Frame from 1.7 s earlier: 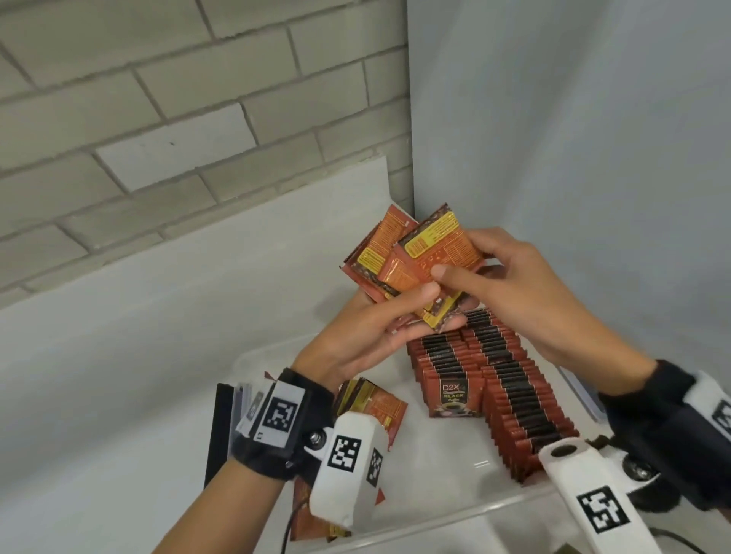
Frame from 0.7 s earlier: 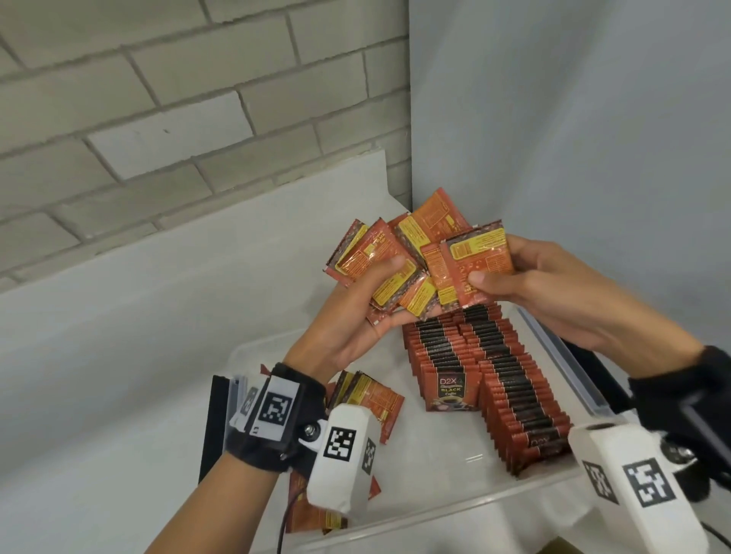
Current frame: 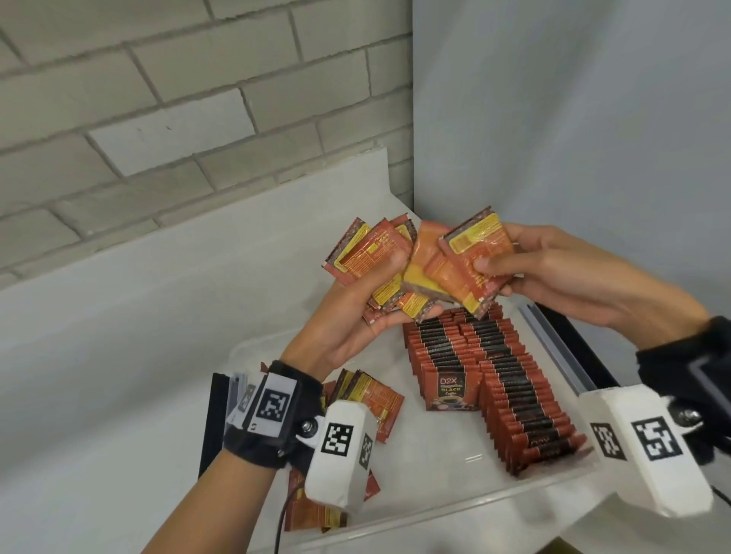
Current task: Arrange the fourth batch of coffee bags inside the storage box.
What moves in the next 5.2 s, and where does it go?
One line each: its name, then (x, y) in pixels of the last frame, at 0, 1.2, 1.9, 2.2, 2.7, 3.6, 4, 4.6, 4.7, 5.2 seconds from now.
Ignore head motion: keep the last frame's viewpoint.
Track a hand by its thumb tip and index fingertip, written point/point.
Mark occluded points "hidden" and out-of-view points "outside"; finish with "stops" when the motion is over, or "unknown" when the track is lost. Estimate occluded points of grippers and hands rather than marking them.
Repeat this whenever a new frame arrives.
stack of orange-red coffee bags: (413, 265) (422, 271) (427, 273) (437, 260) (411, 259) (425, 261) (425, 263) (418, 266) (414, 270) (419, 255)
left hand: (405, 259)/(417, 247) (404, 250)/(425, 249) (421, 271)/(430, 256) (384, 252)/(403, 238) (394, 260)/(402, 239) (420, 271)/(423, 245) (427, 268)/(427, 247) (398, 254)/(410, 248) (399, 260)/(408, 245) (375, 237)/(397, 233)
right hand: (475, 268)/(451, 252) (461, 270)/(445, 261) (456, 269)/(441, 253) (482, 255)/(468, 239) (448, 289)/(426, 282) (454, 267)/(440, 256) (449, 273)/(430, 263) (437, 287)/(423, 261) (434, 290)/(421, 267) (458, 267)/(442, 251)

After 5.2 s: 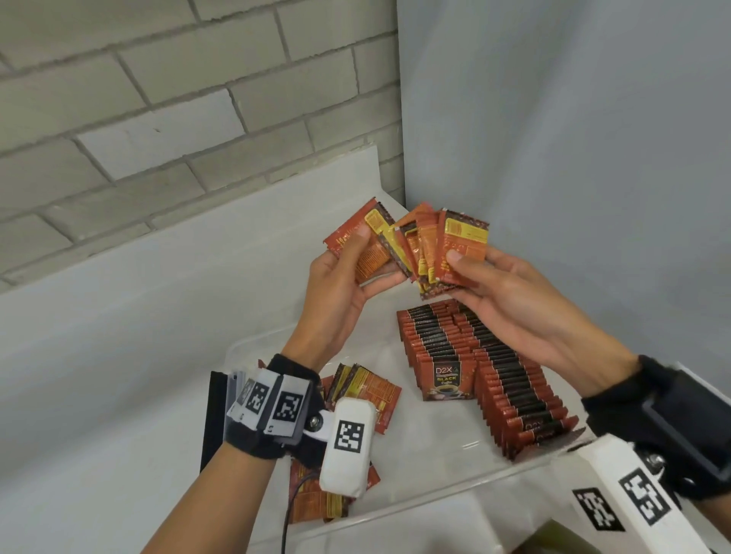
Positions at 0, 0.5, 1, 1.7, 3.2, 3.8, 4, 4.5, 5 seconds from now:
stack of orange-red coffee bags: (411, 247) (432, 270) (438, 265) (417, 278) (468, 323) (440, 305) (436, 309) (419, 293) (403, 279)
red D2X coffee bag: hidden hidden hidden hidden hidden (470, 297) (492, 265) (471, 296) (461, 301)
left hand: (367, 231)/(388, 226) (376, 227)/(420, 251) (410, 245)/(437, 255) (454, 279)/(448, 253) (498, 293)/(503, 294) (452, 270)/(471, 259) (434, 257)/(465, 257) (446, 283)/(462, 274) (426, 271)/(435, 256)
right hand: (449, 257)/(433, 242) (468, 259)/(440, 245) (468, 261)/(434, 247) (431, 289)/(414, 269) (450, 370)/(441, 245) (477, 299)/(470, 280) (497, 269)/(495, 256) (479, 308)/(464, 282) (492, 283)/(483, 284)

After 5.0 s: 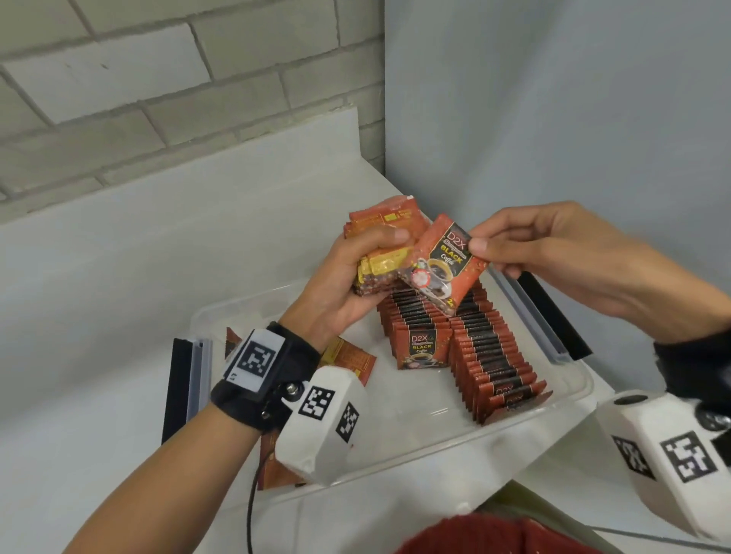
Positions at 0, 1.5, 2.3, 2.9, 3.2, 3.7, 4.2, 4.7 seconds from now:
stack of orange-red coffee bags: (383, 243) (367, 233) (378, 253) (363, 245) (364, 242) (364, 233) (365, 236) (370, 238)
red D2X coffee bag: (443, 265) (420, 353) (424, 355) (424, 355) (424, 355) hidden hidden hidden
red D2X coffee bag: hidden hidden (416, 229) (406, 238) (413, 236) (420, 346) (415, 352) (421, 361)
left hand: (408, 236)/(417, 221) (373, 210)/(378, 199) (376, 196)/(412, 209) (388, 218)/(393, 192) (393, 214)/(389, 189) (370, 204)/(373, 187) (371, 204)/(375, 188) (377, 215)/(383, 191)
right hand: (474, 249)/(464, 251) (424, 316)/(422, 308) (434, 229)/(430, 219) (456, 214)/(433, 235) (424, 250)/(417, 253) (425, 346)/(417, 345) (432, 366)/(416, 365) (436, 370)/(416, 358)

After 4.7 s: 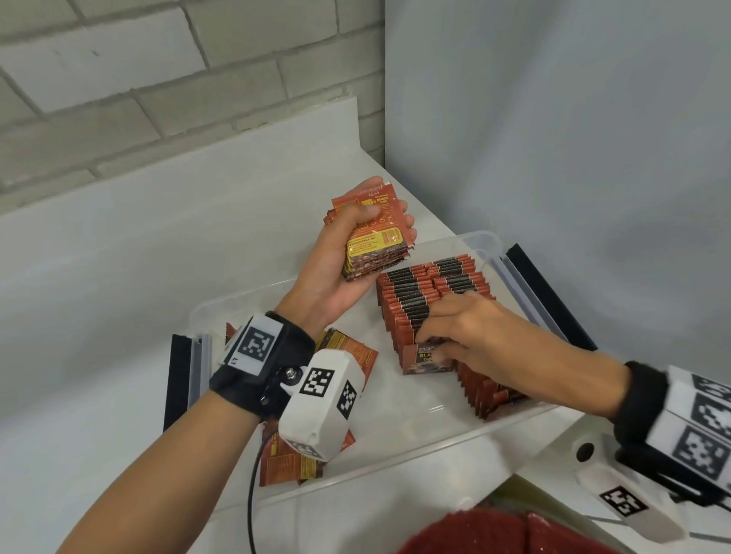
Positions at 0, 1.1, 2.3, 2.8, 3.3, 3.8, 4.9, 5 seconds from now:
stack of orange-red coffee bags: (371, 232) (388, 266) (371, 235) (384, 252) (382, 299) (373, 338) (365, 350) (364, 349)
red D2X coffee bag: hidden (425, 256) (419, 361) (420, 352) (415, 352) (406, 350) (414, 351) (413, 352)
left hand: (379, 207)/(385, 183) (418, 224)/(440, 220) (384, 203)/(383, 184) (415, 250)/(428, 210) (375, 313)/(428, 292) (366, 340)/(432, 309) (395, 360)/(408, 346) (394, 361)/(409, 346)
right hand: (438, 365)/(419, 353) (445, 243)/(437, 231) (425, 362)/(415, 356) (446, 366)/(445, 357) (449, 379)/(431, 378) (407, 386)/(398, 351) (433, 356)/(413, 355) (432, 359)/(413, 359)

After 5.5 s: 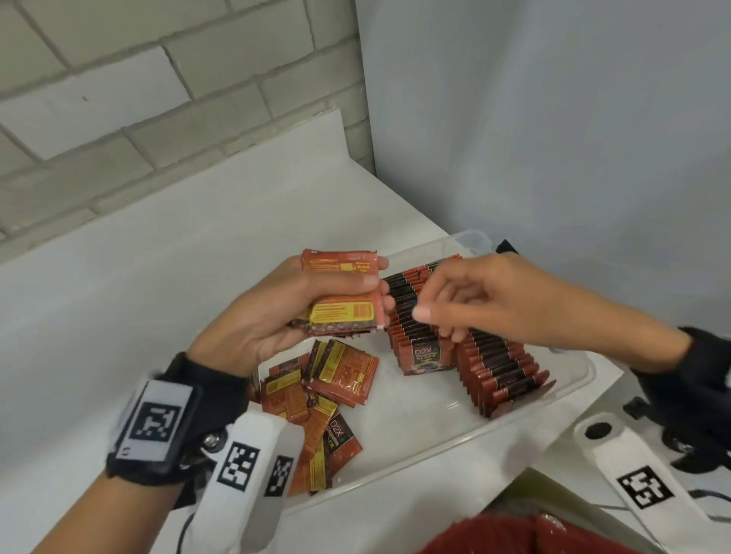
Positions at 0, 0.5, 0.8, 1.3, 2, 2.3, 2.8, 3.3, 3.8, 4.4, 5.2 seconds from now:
stack of orange-red coffee bags: (342, 292) (392, 295) (389, 307) (372, 284) (358, 257) (363, 260) (369, 268) (374, 271) (371, 277) (375, 277) (361, 269)
red D2X coffee bag: hidden (407, 280) (429, 243) (418, 277) (418, 296) (420, 352) (427, 361) stops
red D2X coffee bag: hidden hidden hidden hidden hidden hidden hidden hidden (394, 264) (411, 258) (409, 290)
left hand: (377, 284)/(389, 266) (405, 240)/(426, 263) (387, 232)/(433, 277) (406, 258)/(412, 241) (360, 214)/(372, 213) (355, 210)/(374, 217) (373, 238)/(382, 225) (388, 245)/(395, 225) (393, 235)/(406, 233) (402, 245)/(410, 233) (378, 225)/(387, 220)
right hand: (417, 318)/(418, 313) (409, 292)/(416, 250) (426, 260)/(424, 235) (451, 270)/(422, 245) (443, 297)/(441, 292) (426, 350)/(413, 338) (436, 376)/(432, 362) (424, 367)/(423, 343) (412, 278)/(419, 266) (429, 269)/(429, 253) (428, 289)/(427, 282)

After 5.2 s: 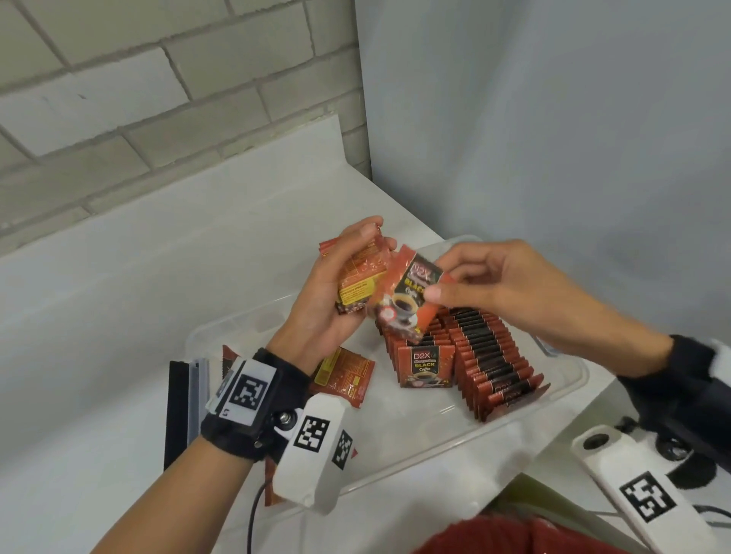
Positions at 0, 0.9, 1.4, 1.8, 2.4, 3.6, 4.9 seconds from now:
stack of orange-red coffee bags: (360, 271) (366, 270) (368, 270) (373, 273) (377, 286) (354, 267) (369, 267)
red D2X coffee bag: (408, 292) (422, 364) (424, 366) (426, 367) (426, 367) (426, 367) hidden
red D2X coffee bag: hidden hidden hidden (383, 269) (398, 245) (411, 265) (429, 378)
left hand: (377, 228)/(386, 223) (373, 228)/(384, 222) (377, 242)/(386, 224) (393, 250)/(391, 222) (354, 210)/(416, 239) (385, 237)/(384, 218) (383, 248)/(385, 216)
right hand: (426, 291)/(425, 285) (444, 378)/(435, 361) (446, 397)/(431, 352) (410, 323)/(423, 302) (425, 262)/(429, 254) (428, 277)/(433, 271) (433, 375)/(434, 363)

